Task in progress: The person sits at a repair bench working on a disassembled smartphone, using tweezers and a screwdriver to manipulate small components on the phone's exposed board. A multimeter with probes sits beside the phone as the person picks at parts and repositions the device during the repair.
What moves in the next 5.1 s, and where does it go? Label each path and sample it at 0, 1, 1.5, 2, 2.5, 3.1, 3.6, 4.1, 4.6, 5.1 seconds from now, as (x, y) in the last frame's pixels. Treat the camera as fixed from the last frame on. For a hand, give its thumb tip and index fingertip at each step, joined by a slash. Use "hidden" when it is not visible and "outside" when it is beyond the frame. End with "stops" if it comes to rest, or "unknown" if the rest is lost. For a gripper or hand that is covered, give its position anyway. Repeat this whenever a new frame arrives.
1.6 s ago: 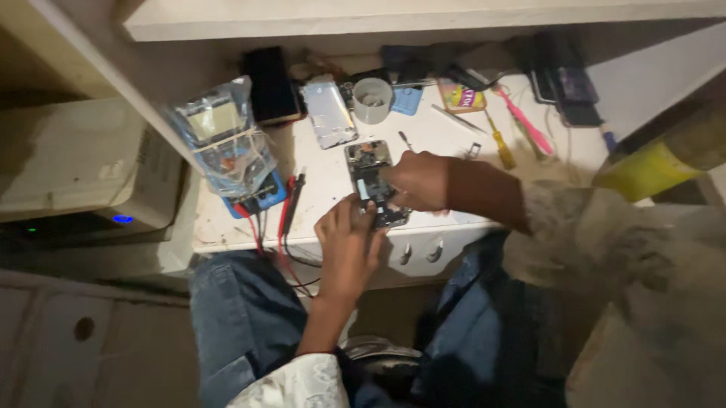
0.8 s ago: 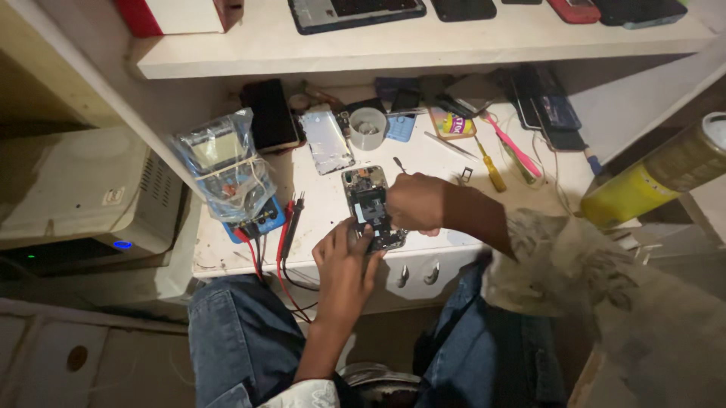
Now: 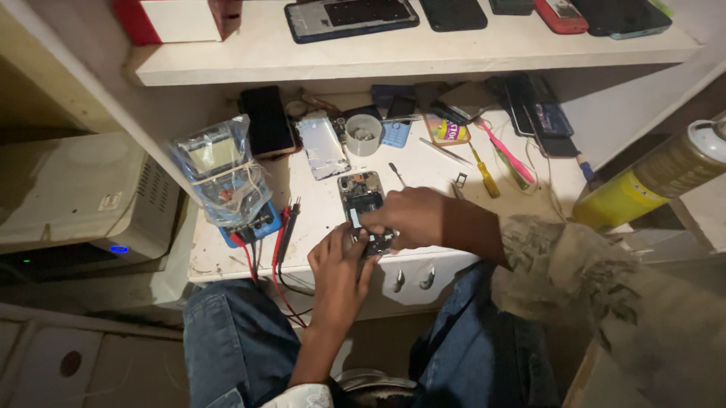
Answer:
right hand: (392, 245)/(372, 228) (396, 240)/(389, 236) (393, 238)/(395, 230) (390, 246)/(395, 230) (396, 247)/(368, 234) (400, 241)/(383, 232) (390, 233)/(395, 220) (397, 230)/(400, 220) (392, 216)/(394, 205) (395, 217)/(406, 214)

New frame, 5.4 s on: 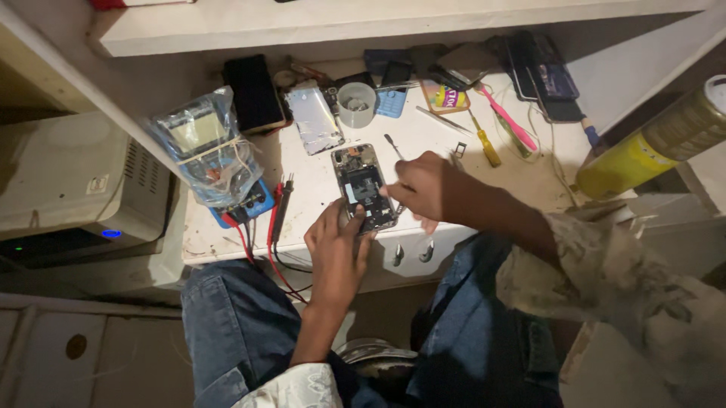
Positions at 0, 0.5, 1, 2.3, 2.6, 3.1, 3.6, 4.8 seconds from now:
disassembled smartphone: (363, 188) (372, 192) (381, 190) (423, 208) (425, 209) (408, 220) (415, 217) (415, 217)
pointed metal tweezers: hidden (406, 200) (431, 187) (469, 229) (465, 230) stops
left hand: (371, 237)/(361, 208) (371, 238)/(363, 211) (387, 233)/(377, 207) (408, 231)/(405, 215) (400, 234)/(400, 229) (406, 224)/(404, 218) (402, 225)/(400, 212) (382, 195)/(385, 196)
right hand: (391, 195)/(412, 196) (408, 194)/(410, 187) (454, 189)/(452, 191) (493, 247)/(490, 243) (491, 247)/(488, 243) (490, 251)/(490, 245) (491, 251)/(489, 246) (487, 247)/(485, 241)

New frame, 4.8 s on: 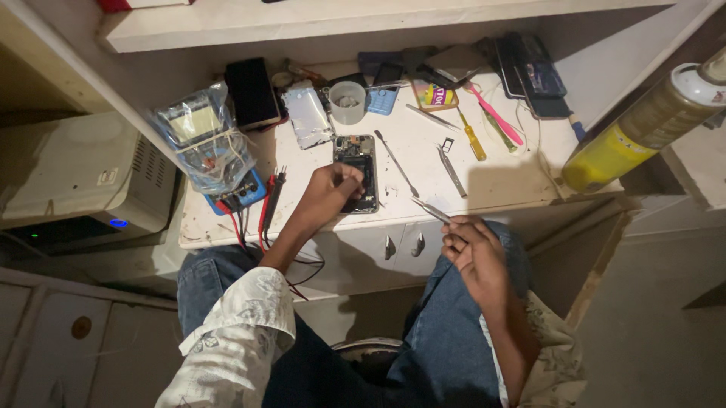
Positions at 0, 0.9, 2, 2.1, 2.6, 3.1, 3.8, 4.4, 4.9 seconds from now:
disassembled smartphone: (355, 173) (355, 173) (355, 173) (355, 173) (355, 173) (340, 185) (333, 186) stops
left hand: (358, 179)/(362, 181) (357, 191)/(363, 184) (381, 147)/(378, 142) (366, 139)/(361, 142) (359, 224)/(341, 187) (352, 224)/(339, 203) (347, 229)/(338, 203) stops

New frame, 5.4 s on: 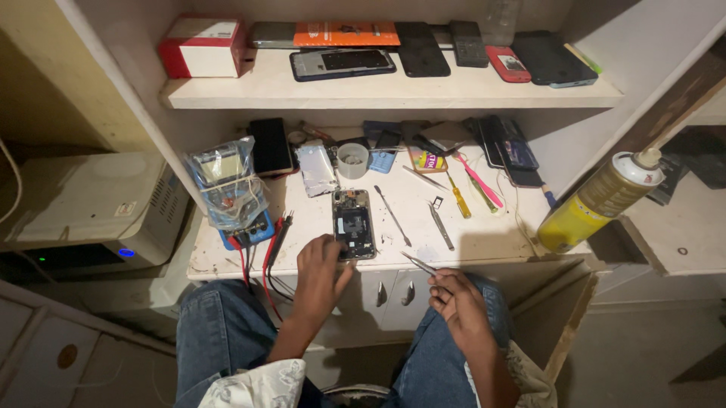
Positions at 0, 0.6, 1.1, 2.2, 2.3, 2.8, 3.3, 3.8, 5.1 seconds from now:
disassembled smartphone: (353, 224) (352, 225) (354, 219) (351, 221) (350, 220) (348, 218) (344, 219) (338, 210) (325, 202)
pointed metal tweezers: (421, 264) (420, 264) (420, 264) (419, 262) (418, 261) (418, 260) (417, 261) (397, 223) (385, 227)
left hand: (353, 265)/(342, 245) (358, 264)/(345, 244) (355, 259)/(348, 227) (358, 263)/(348, 247) (358, 263)/(347, 250) (354, 263)/(350, 245) (354, 255)/(348, 239) (346, 255)/(344, 238) (341, 253)/(336, 238)
right hand: (441, 280)/(439, 275) (440, 278)/(438, 275) (440, 278)/(437, 274) (440, 277)/(438, 273) (440, 277)/(437, 272) (439, 276)/(436, 273) (437, 276)/(436, 273) (415, 221)/(409, 223) (396, 222)/(397, 223)

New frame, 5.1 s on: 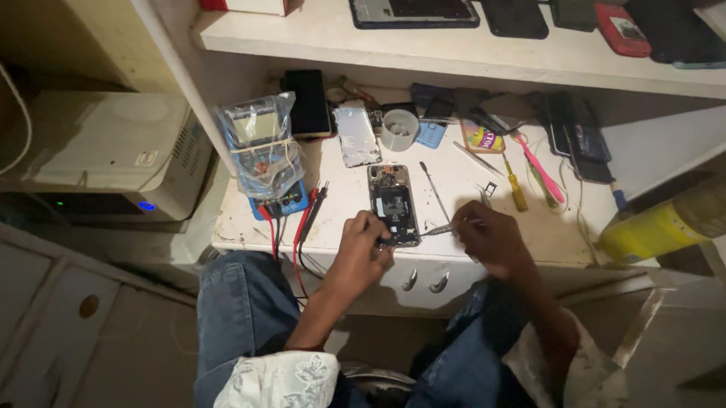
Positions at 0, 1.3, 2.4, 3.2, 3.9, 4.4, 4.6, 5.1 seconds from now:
pointed metal tweezers: (442, 229) (448, 230) (449, 227) (420, 224) (403, 219) (404, 217) hidden hidden
left hand: (390, 254)/(387, 237) (394, 248)/(390, 228) (386, 248)/(390, 229) (384, 248)/(386, 216) (381, 245)/(383, 227) stops
right hand: (457, 226)/(457, 227) (471, 226)/(461, 230) (472, 223)/(464, 226) (418, 235)/(416, 226) (403, 229)/(403, 216) (404, 230)/(406, 216) (401, 222)/(401, 213) (395, 230)/(366, 214)

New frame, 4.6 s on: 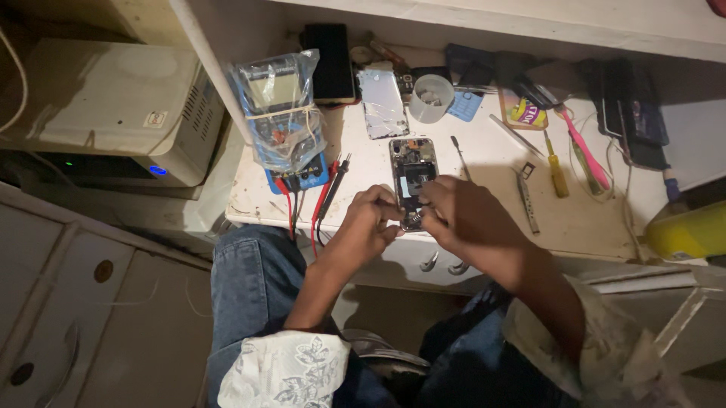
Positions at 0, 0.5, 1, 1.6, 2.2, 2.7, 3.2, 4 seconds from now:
right hand: (425, 216)/(426, 205) (419, 225)/(387, 205) (411, 218)/(390, 202) (402, 212)/(411, 196) (413, 210)/(423, 199) (414, 201)/(412, 193) (415, 216)/(408, 206) (426, 221)/(428, 213)

